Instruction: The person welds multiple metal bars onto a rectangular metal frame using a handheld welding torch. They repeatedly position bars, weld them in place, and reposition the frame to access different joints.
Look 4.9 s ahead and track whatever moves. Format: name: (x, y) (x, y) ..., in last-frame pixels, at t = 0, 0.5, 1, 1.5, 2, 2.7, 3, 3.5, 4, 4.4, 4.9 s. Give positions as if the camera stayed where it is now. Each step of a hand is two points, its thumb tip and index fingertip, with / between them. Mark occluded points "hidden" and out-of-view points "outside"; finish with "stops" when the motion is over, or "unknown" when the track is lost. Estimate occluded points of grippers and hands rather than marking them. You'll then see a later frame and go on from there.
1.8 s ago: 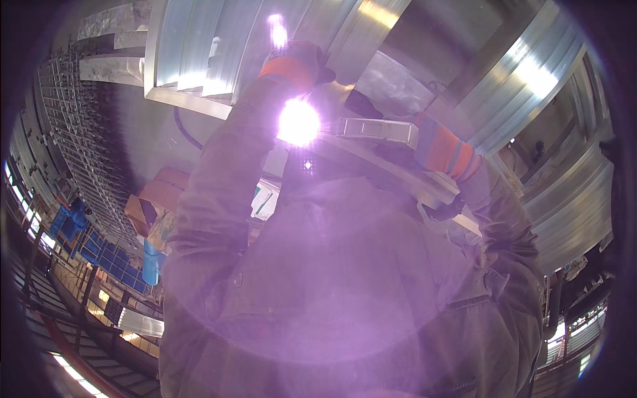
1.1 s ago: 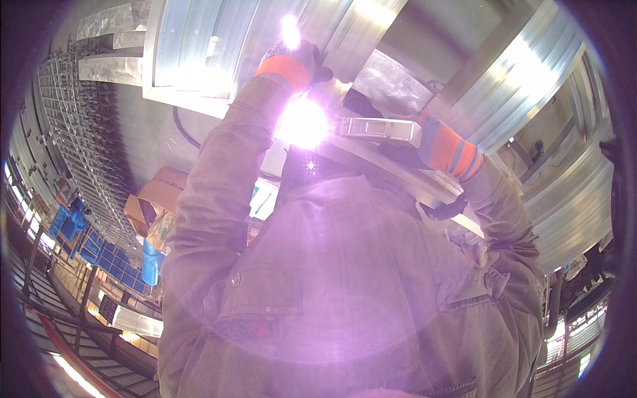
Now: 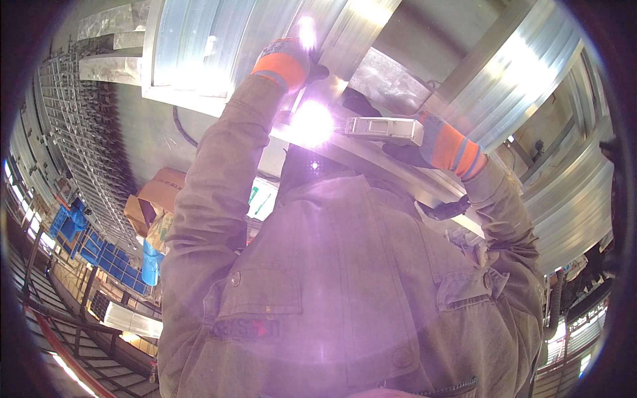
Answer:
handheld welding torch: (379, 128) (382, 128) (526, 230) (503, 217) (500, 217) (490, 219) (484, 217) (478, 211) (474, 206) (477, 210) (477, 214)
aluminium slat: hidden hidden (517, 95) (517, 95) (516, 58) (531, 102) (481, 50) (460, 74) (457, 70) (454, 59) (438, 87)
left hand: (322, 72)/(302, 63) (323, 71)/(303, 66) (374, 75)/(361, 50) (444, 110)/(428, 80) (396, 59)/(388, 50) (405, 80)/(416, 75) (362, 77)/(352, 59) (352, 101)/(343, 84) (353, 94)/(344, 79) (353, 92)/(340, 77) (359, 98)/(341, 91)
right hand: (396, 150)/(386, 135) (405, 141)/(400, 132) (499, 244)/(505, 232) (475, 229)/(482, 224) (480, 233)/(495, 224) (468, 235)/(486, 222) (463, 232)/(479, 219) (455, 227)/(475, 214) (452, 222)/(472, 209) (454, 226)/(474, 214) (461, 227)/(478, 215)

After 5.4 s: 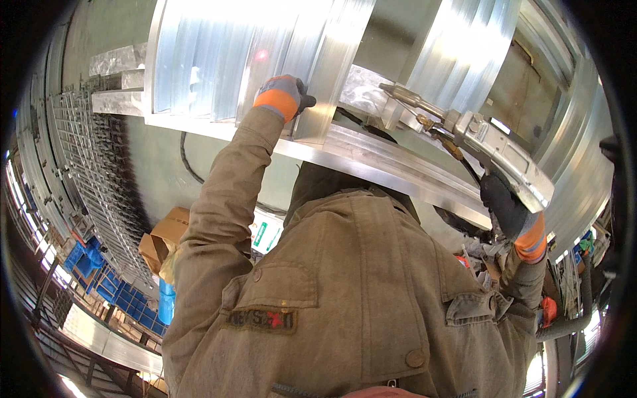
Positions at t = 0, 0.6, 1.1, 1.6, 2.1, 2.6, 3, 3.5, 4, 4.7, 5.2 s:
handheld welding torch: (483, 147) (374, 126) (359, 131) (357, 133) (357, 133) (358, 132) (363, 134) (365, 133) (371, 136) (376, 137) (524, 149)
aluminium slat: (337, 50) (334, 56) (335, 59) (333, 60) (334, 62) (334, 61) (333, 62) (333, 63) (333, 62) (335, 65) (381, 16)
left hand: (311, 104)/(298, 103) (311, 105)/(298, 102) (313, 104)/(297, 101) (314, 104)/(296, 99) (312, 105)/(299, 101) (311, 101)/(299, 102) (306, 101)/(297, 101) (305, 105)/(296, 100) (311, 101)/(294, 100) (311, 101)/(294, 98) (405, 103)/(385, 81)
right hand: (478, 191)/(483, 166) (387, 151)/(375, 131) (376, 155)/(367, 139) (376, 155)/(364, 140) (375, 155)/(368, 143) (380, 148)/(365, 141) (386, 145)/(373, 139) (391, 144)/(380, 137) (399, 144)/(391, 139) (398, 153)/(395, 139) (504, 167)/(508, 161)

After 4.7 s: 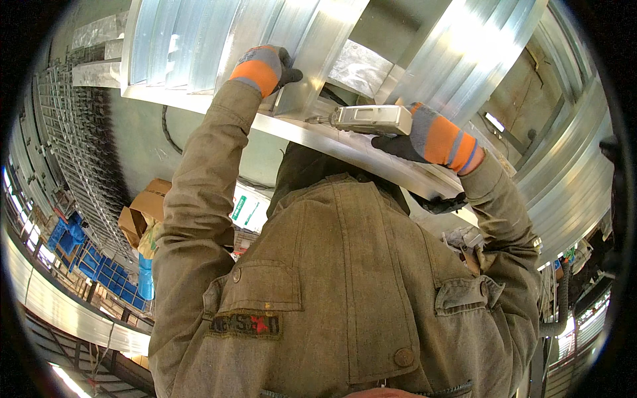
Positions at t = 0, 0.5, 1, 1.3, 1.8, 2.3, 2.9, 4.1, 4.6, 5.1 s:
handheld welding torch: (366, 119) (526, 157) (496, 173) (495, 178) (485, 182) (483, 183) (479, 184) (488, 186) (489, 158) (415, 135)
aluminium slat: (445, 40) (445, 40) (425, 5) (434, 4) outside (397, 18) (400, 15) (385, 53) (373, 49) (372, 50)
left hand: (298, 75)/(280, 70) (402, 87)/(382, 61) (369, 54)/(359, 46) (387, 84)/(358, 42) (345, 66)/(344, 59) (331, 102)/(321, 87) (335, 99)/(318, 83) (351, 98)/(333, 87) (335, 95)/(318, 84) (336, 94)/(320, 85)
right hand: (389, 139)/(386, 124) (502, 172)/(507, 166) (481, 192)/(491, 174) (478, 195)/(493, 179) (468, 199)/(482, 183) (466, 198)/(481, 185) (463, 200)/(478, 187) (470, 215)/(475, 202) (482, 190)/(486, 168) (425, 163)/(415, 141)

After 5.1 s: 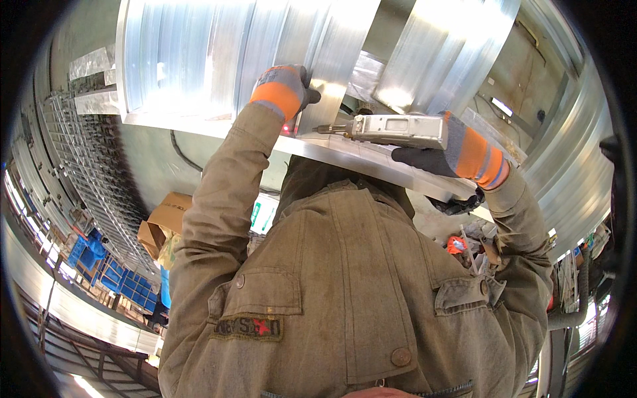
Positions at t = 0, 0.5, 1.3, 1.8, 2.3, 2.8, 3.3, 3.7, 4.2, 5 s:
handheld welding torch: (390, 129) (373, 128) (364, 130) (366, 129) (368, 128) (373, 129) (378, 129) (384, 129) (380, 127) (370, 127)
left hand: (317, 97)/(300, 90) (316, 97)/(301, 87) (316, 96)/(299, 85) (319, 90)/(301, 89) (308, 96)/(299, 89) (314, 94)/(298, 83) (312, 93)/(297, 84) (311, 88)/(295, 85) (195, 109)/(196, 122) (195, 115)/(200, 123)
right hand: (404, 158)/(392, 136) (385, 153)/(373, 132) (382, 154)/(371, 133) (383, 154)/(370, 130) (386, 148)/(367, 121) (394, 147)/(379, 130) (400, 145)/(389, 130) (399, 152)/(386, 135) (392, 152)/(378, 129) (383, 150)/(368, 132)

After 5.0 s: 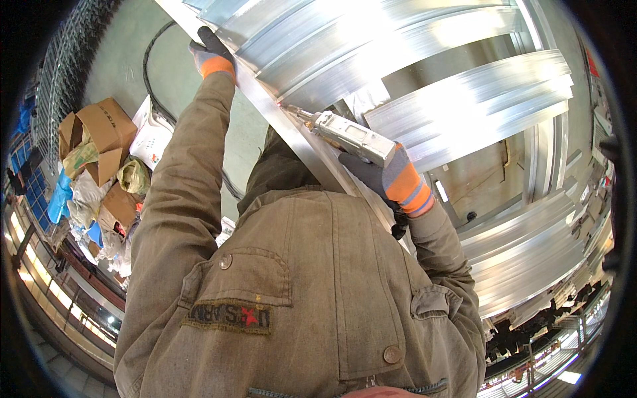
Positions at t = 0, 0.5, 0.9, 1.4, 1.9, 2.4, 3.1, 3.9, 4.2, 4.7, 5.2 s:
handheld welding torch: (346, 134) (346, 134) (344, 133) (349, 135) (353, 137) (388, 149) (410, 268) (411, 263) (415, 272) (404, 264) (403, 253)
aluminium slat: (463, 85) (463, 85) (463, 85) (463, 85) (463, 85) (463, 85) (463, 85) (486, 80) (494, 65) outside outside
left hand: (204, 27)/(196, 40) (203, 29)/(203, 39) (199, 28)/(197, 38) (202, 28)/(202, 39) (203, 26)/(202, 37) (203, 27)/(195, 40) (397, 139)/(407, 90) (423, 137)/(420, 77) (421, 109)/(412, 76) (316, 25)/(315, 7) (415, 160)/(434, 120)
right hand: (345, 160)/(341, 137) (346, 162)/(343, 138) (348, 163)/(342, 142) (350, 161)/(344, 138) (352, 165)/(348, 140) (380, 181)/(384, 155) (375, 271)/(390, 265) (383, 266)/(405, 264) (387, 277)/(412, 276) (374, 270)/(403, 269) (376, 260)/(403, 253)

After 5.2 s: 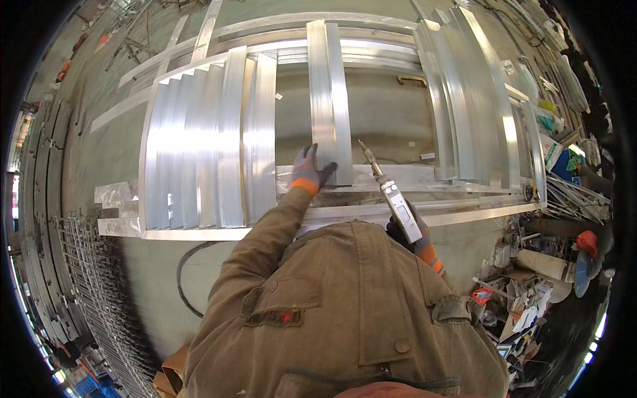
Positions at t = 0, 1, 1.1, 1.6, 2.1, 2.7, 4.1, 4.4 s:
aluminium slat: (321, 101) (285, 139) (284, 139) (286, 136) (288, 136) (287, 137) hidden (290, 136)
left hand: (334, 166)/(313, 144) (279, 194)/(271, 193) (279, 192)/(272, 191) (281, 185)/(273, 186) stops

